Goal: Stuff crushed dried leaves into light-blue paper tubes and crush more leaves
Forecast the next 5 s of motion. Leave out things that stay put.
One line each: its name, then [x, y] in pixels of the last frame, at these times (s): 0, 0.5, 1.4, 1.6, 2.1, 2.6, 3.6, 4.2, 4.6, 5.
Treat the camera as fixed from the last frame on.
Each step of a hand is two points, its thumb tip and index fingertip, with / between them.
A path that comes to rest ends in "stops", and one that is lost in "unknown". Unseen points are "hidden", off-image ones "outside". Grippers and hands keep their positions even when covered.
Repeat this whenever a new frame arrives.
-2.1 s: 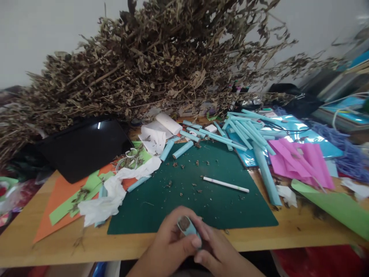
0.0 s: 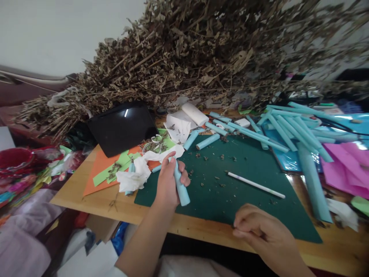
light-blue paper tube stuffed with leaves: [179, 182] [198, 190] [196, 193] [198, 195] [199, 201] [187, 192] hidden hidden [210, 214] [207, 217]
white pen: [255, 185] [255, 185] [255, 185] [255, 185] [255, 185] [255, 185] [230, 202] [237, 210] [285, 191] [261, 188]
left hand: [176, 158]/[176, 155] [197, 165]/[195, 159] [191, 166]/[194, 170] [193, 167]/[195, 173] [195, 174]/[197, 180] [198, 193]/[196, 192] unknown
right hand: [232, 228]/[239, 234] [200, 214]/[200, 192] [210, 215]/[205, 197] [210, 217]/[205, 199] [213, 218]/[205, 205] [236, 204]/[240, 209] unknown

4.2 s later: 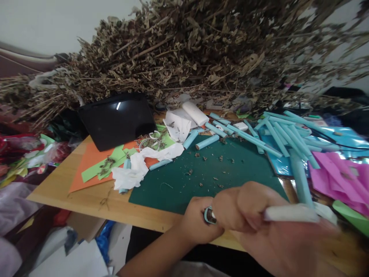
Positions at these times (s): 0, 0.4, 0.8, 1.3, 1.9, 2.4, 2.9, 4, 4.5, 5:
light-blue paper tube stuffed with leaves: hidden [211, 215] [214, 218] [221, 212] [200, 214] [173, 206] [190, 198] [203, 194] [199, 185] [197, 188]
white pen: [257, 214] [304, 196] [277, 191] [276, 196] [265, 194] [257, 192] [259, 195] [261, 200] [259, 203] [259, 206]
right hand: [304, 222]/[247, 230] outside/[324, 212] [336, 179]/[282, 195] [322, 186]/[273, 198] [299, 178]/[263, 192] [278, 174]/[253, 184] [275, 179]/[256, 187] [277, 186]/[256, 194] [270, 194]/[248, 202] [265, 196]/[244, 204]

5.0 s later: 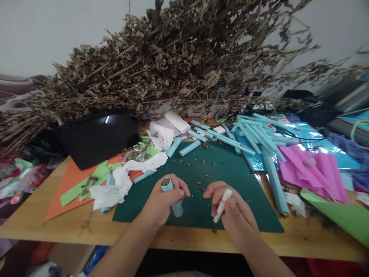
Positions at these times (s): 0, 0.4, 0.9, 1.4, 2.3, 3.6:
light-blue paper tube stuffed with leaves: [172, 197] [173, 195] [164, 194] [177, 206] [128, 190] [199, 209]
white pen: [222, 206] [219, 209] [220, 211] [223, 209] [222, 176] [273, 208]
left hand: [184, 193]/[176, 195] [183, 188]/[176, 190] [171, 184]/[165, 186] [192, 205]/[193, 202] [141, 178]/[140, 169] [208, 212]/[205, 222]
right hand: [227, 196]/[214, 206] [225, 198]/[210, 204] [223, 203]/[210, 206] [231, 197]/[217, 201] [223, 179]/[216, 180] unknown

